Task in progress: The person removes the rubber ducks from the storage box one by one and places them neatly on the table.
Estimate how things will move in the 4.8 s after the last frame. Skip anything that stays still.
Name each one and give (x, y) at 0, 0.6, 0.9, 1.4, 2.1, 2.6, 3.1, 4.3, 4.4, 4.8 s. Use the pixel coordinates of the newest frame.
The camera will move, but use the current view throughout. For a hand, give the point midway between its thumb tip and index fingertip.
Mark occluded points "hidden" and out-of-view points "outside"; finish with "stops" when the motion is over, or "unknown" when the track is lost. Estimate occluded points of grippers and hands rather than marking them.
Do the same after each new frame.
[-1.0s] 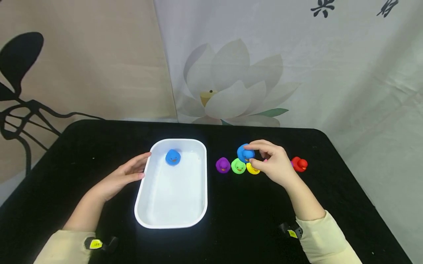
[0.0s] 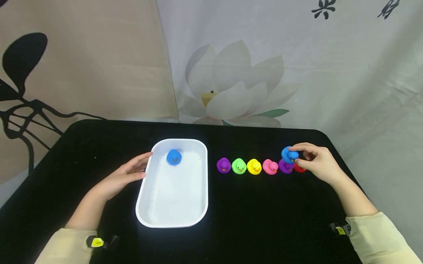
blue rubber duck: (290, 155) (308, 155) (314, 156) (318, 161) (315, 164) stops
right hand: (289, 155) (307, 155) (312, 156) (316, 159) (313, 163) (312, 163) (313, 163) (302, 152) (296, 152) (274, 155)

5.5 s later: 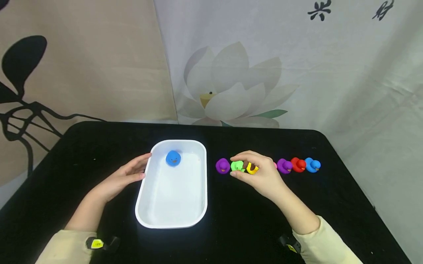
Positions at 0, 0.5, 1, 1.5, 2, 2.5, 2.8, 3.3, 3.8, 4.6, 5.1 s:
blue rubber duck: (173, 158) (173, 158) (173, 158) (173, 158) (173, 158) (173, 158) (173, 158) (173, 158) (173, 157) (172, 153) (177, 150)
right hand: (228, 166) (201, 166) (182, 165) (174, 160) (170, 156) (169, 155) (169, 156) (169, 156) (168, 154) (169, 151) (176, 148)

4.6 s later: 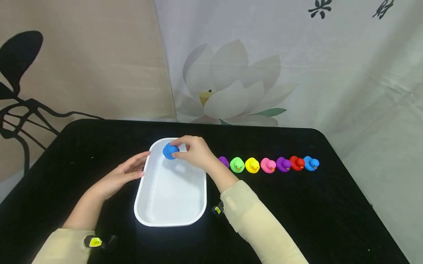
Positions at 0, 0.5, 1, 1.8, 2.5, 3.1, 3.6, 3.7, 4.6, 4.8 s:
blue rubber duck: (171, 151) (176, 148) (190, 149) (224, 153) (254, 157) (279, 160) (302, 160) (304, 160) (326, 158) (328, 158)
right hand: (168, 149) (175, 147) (188, 149) (225, 153) (256, 157) (280, 160) (304, 160) (306, 160) (327, 157) (328, 157)

